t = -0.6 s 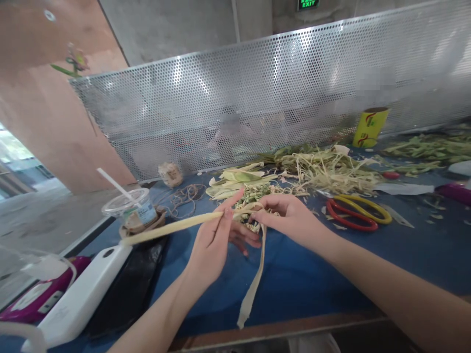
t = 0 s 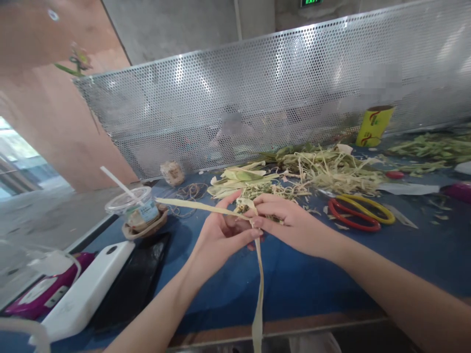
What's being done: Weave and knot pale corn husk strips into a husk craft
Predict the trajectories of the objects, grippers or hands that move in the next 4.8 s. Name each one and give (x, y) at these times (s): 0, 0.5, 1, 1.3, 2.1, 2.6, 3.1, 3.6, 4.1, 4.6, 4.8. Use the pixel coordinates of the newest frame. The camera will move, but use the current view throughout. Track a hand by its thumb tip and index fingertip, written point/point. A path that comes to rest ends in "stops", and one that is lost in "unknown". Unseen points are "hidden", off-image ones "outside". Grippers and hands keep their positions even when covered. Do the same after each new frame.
bunch of pale corn husk strips: (250, 214) (246, 216) (248, 215) (248, 219) (251, 221) (253, 221) (260, 219) (255, 221) (253, 212) stops
left hand: (261, 230)/(242, 192) (254, 219)/(251, 216) (252, 217)/(254, 213) (253, 216)/(254, 221) (263, 230)/(263, 227) (262, 228)/(263, 225) (260, 226)/(263, 225) (260, 225)/(263, 228) (260, 223)/(260, 217) (258, 221)/(236, 207) (259, 223)/(237, 209)
right hand: (253, 216)/(260, 236) (258, 217)/(254, 217) (264, 212)/(260, 210) (266, 211)/(267, 215) (251, 218)/(247, 225) (256, 215)/(254, 217) (266, 212)/(263, 198) (255, 211)/(254, 199) (257, 207)/(260, 192) (255, 216)/(254, 195) (254, 212)/(256, 191)

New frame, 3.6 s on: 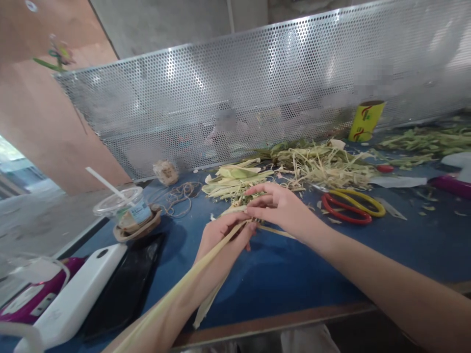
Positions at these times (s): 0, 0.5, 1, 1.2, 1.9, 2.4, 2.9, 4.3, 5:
bunch of pale corn husk strips: (248, 219) (246, 210) (243, 212) (244, 209) (243, 214) (243, 209) (242, 211) (241, 207) (250, 211)
left hand: (253, 223)/(256, 226) (253, 221)/(252, 215) (251, 219)/(229, 205) (252, 221)/(230, 208) (226, 207)/(238, 204) (238, 214)/(229, 192) (241, 216)/(230, 209) (237, 219)/(240, 218) (237, 225)/(242, 230)
right hand: (247, 209)/(247, 196) (249, 205)/(252, 190) (247, 214)/(246, 193) (247, 210)/(249, 189) (247, 218)/(247, 201) (245, 209)/(245, 193) (250, 215)/(240, 196) (246, 223)/(245, 208) (246, 218)/(248, 206)

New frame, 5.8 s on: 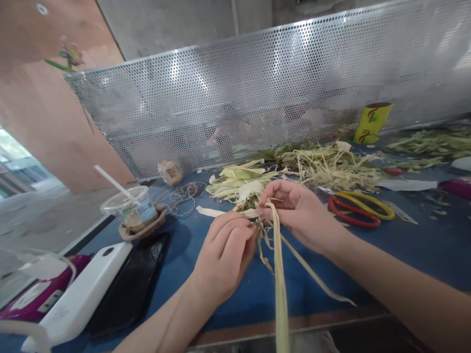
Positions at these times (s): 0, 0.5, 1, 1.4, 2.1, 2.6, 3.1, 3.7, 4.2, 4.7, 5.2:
bunch of pale corn husk strips: (265, 212) (258, 213) (258, 216) (251, 215) (232, 205) (238, 202) (239, 205) (240, 209) (244, 226) (232, 220) (244, 223)
left hand: (252, 234)/(256, 242) (242, 224)/(249, 228) (255, 230)/(259, 229) (261, 223)/(261, 210) (229, 199)/(238, 195) (232, 206)/(238, 205) (237, 204)/(241, 207) (244, 209)/(251, 209) (247, 213)/(250, 219) (241, 210)/(243, 209) (257, 223)/(260, 229)
right hand: (260, 214)/(269, 200) (263, 194)/(259, 208) (259, 195)/(257, 211) (247, 210)/(260, 223) (256, 224)/(248, 222) (260, 208)/(247, 202) (259, 214)/(240, 201) (262, 216)/(246, 199) (252, 235)/(243, 240) (257, 231)/(238, 224) (259, 217)/(237, 206)

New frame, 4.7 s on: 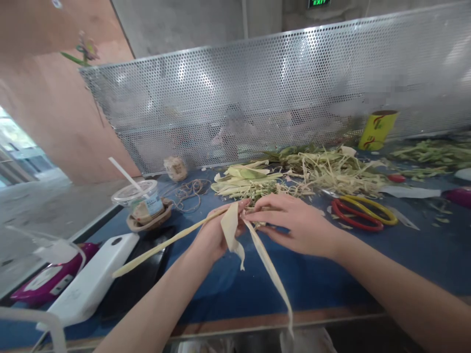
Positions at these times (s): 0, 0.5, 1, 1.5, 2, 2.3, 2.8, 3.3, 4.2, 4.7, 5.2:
bunch of pale corn husk strips: (241, 215) (253, 218) (246, 213) (249, 209) (252, 209) (252, 210) (252, 212) (247, 211) (248, 212) (248, 209) (249, 215)
left hand: (251, 205)/(252, 205) (265, 218)/(268, 225) (255, 207)/(255, 215) (258, 209)/(259, 213) (259, 209)/(262, 210) (260, 209)/(263, 212) (258, 213)/(261, 217) (255, 209)/(249, 217) (254, 209)/(257, 208) (254, 208)/(255, 204) (258, 214)/(255, 205)
right hand: (266, 226)/(247, 219) (267, 213)/(246, 202) (266, 235)/(247, 235) (267, 203)/(250, 207) (267, 201)/(251, 209) (272, 201)/(255, 206) (272, 205)/(264, 205) (272, 204)/(259, 205) (269, 217)/(250, 205) (263, 203)/(243, 207) (268, 219)/(258, 223)

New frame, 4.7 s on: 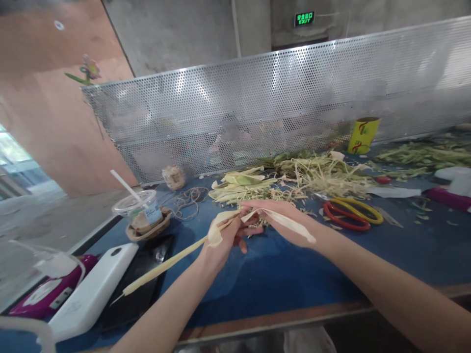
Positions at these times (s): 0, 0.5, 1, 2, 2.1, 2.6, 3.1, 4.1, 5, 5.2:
bunch of pale corn husk strips: (242, 215) (243, 220) (239, 224) (248, 220) (248, 220) (245, 210) (238, 209) (246, 223) (245, 217) (246, 217)
left hand: (247, 214)/(250, 209) (251, 219)/(250, 211) (256, 223)/(255, 224) (251, 218)/(259, 228) (250, 218)/(256, 227) (233, 208)/(239, 210) (245, 216)/(242, 189) (259, 222)/(247, 198) (257, 217)/(260, 220) (260, 227)/(256, 219)
right hand: (255, 208)/(237, 213) (259, 223)/(251, 227) (261, 238)/(250, 244) (265, 198)/(256, 189) (264, 198)/(258, 201) (265, 200)/(255, 207) (266, 216)/(257, 218) (253, 218)/(243, 221) (260, 216)/(254, 198) (259, 218)/(252, 200)

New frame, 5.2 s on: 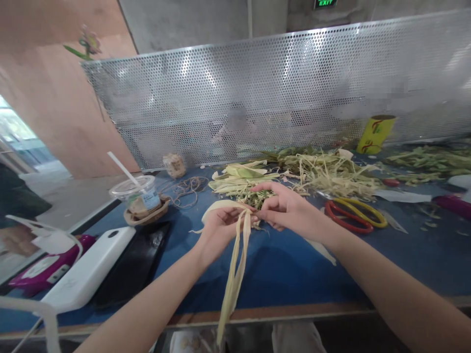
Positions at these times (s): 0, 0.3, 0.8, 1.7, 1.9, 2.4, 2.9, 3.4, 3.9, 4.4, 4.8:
bunch of pale corn husk strips: (245, 211) (242, 214) (240, 218) (249, 210) (250, 216) (251, 208) (255, 212) (246, 210) (242, 209) (241, 205) (244, 205)
left hand: (259, 222)/(255, 213) (254, 217)/(250, 213) (250, 223)/(244, 222) (248, 207)/(246, 195) (253, 216)/(246, 191) (250, 211)/(252, 198) (254, 215)/(256, 211) (250, 212)/(249, 206) (244, 207)/(243, 203) (241, 201)/(239, 197) (245, 203)/(244, 200)
right hand: (258, 212)/(253, 193) (258, 210)/(252, 193) (260, 214)/(251, 195) (252, 218)/(247, 209) (252, 215)/(245, 212) (258, 206)/(256, 204) (255, 209)/(249, 205) (258, 204)/(249, 203) (257, 225)/(241, 228) (252, 216)/(243, 216) (252, 212)/(246, 215)

